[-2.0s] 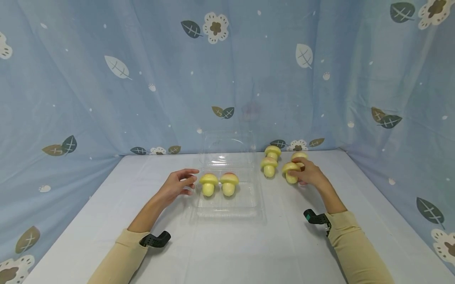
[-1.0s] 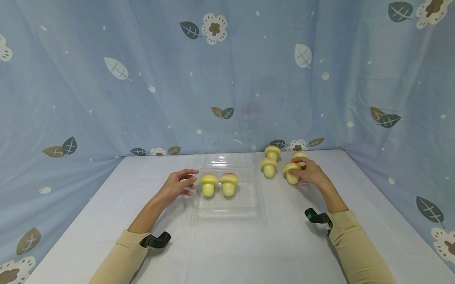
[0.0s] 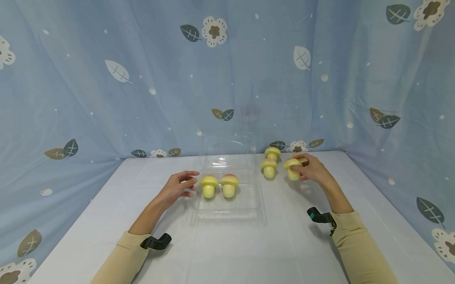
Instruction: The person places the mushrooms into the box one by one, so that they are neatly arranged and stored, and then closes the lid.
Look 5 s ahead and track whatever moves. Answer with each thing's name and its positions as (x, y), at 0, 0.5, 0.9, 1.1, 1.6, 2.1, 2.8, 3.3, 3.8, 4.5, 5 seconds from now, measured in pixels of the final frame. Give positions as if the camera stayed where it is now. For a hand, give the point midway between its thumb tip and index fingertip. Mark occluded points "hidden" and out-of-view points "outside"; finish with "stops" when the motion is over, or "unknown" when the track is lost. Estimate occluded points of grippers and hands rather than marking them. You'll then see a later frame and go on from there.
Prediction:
yellow toy mushroom: (293, 169) (291, 165) (287, 162) (285, 163) (274, 161) (265, 164) (255, 169) (251, 172) (248, 174) (246, 177) (245, 179)
right hand: (292, 163) (291, 158) (287, 156) (284, 156) (272, 154) (263, 158) (251, 164) (247, 168) (243, 171) (241, 174) (240, 175)

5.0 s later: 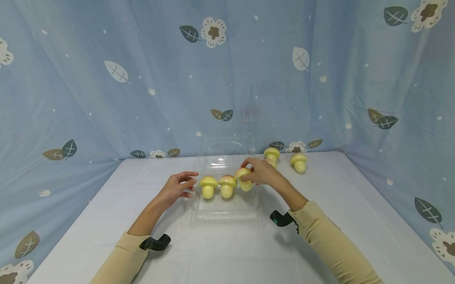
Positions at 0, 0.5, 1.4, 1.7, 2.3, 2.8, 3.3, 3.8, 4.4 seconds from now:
right hand: (240, 175) (240, 176) (239, 177) (241, 179) (242, 178) (243, 177) (247, 173) (258, 166) (267, 161)

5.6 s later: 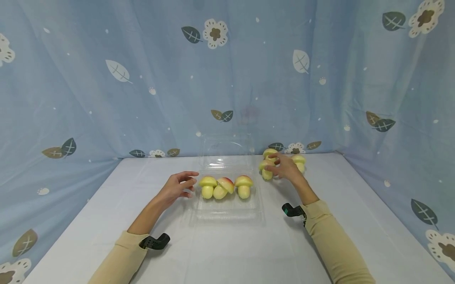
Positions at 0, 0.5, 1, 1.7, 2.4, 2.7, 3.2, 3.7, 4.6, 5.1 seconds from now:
yellow toy mushroom with pink top: (267, 170) (267, 170) (268, 170) (269, 169) (272, 165) (271, 163) (265, 162) (257, 163) (237, 170) (227, 177)
right hand: (267, 162) (264, 164) (265, 165) (268, 163) (270, 159) (268, 157) (261, 156) (252, 158) (230, 165) (219, 173)

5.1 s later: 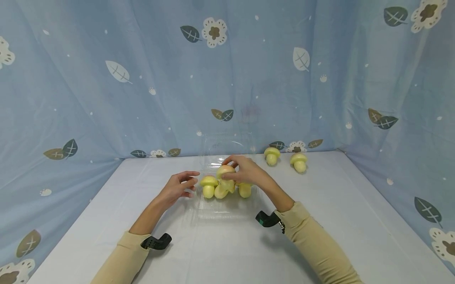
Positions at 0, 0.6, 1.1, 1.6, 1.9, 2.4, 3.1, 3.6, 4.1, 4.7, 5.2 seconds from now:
yellow toy mushroom with pink top: (227, 177) (216, 186) (209, 191) (206, 195) (204, 197) (205, 198) (206, 199) stops
right hand: (219, 173) (208, 181) (201, 187) (198, 192) (198, 194) (198, 195) (201, 197) (202, 198) (203, 199) (204, 197) (214, 184)

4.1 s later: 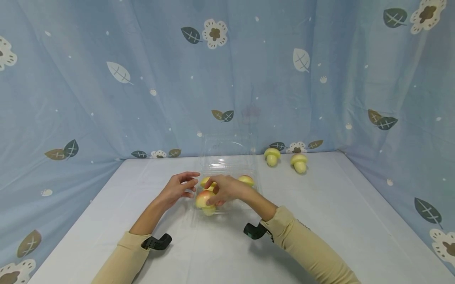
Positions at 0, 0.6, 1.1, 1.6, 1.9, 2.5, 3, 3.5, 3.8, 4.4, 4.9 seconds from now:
right hand: (203, 199) (205, 198) (214, 184) (233, 171) (244, 164) (267, 155) (280, 154) (292, 153) (298, 153) (299, 155) (297, 158)

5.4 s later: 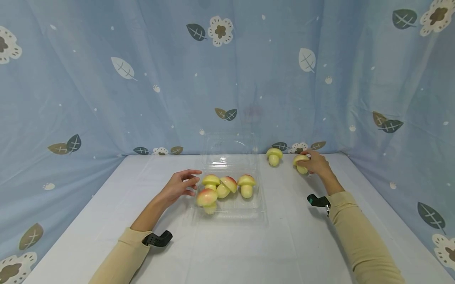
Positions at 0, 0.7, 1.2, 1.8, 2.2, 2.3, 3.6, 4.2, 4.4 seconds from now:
yellow toy mushroom: (301, 164) (301, 163) (301, 161) (296, 157) (289, 157) (288, 157) (257, 171) (239, 185) (235, 188)
right hand: (300, 159) (299, 158) (300, 155) (294, 151) (286, 152) (284, 152) (251, 167) (232, 182) (228, 186)

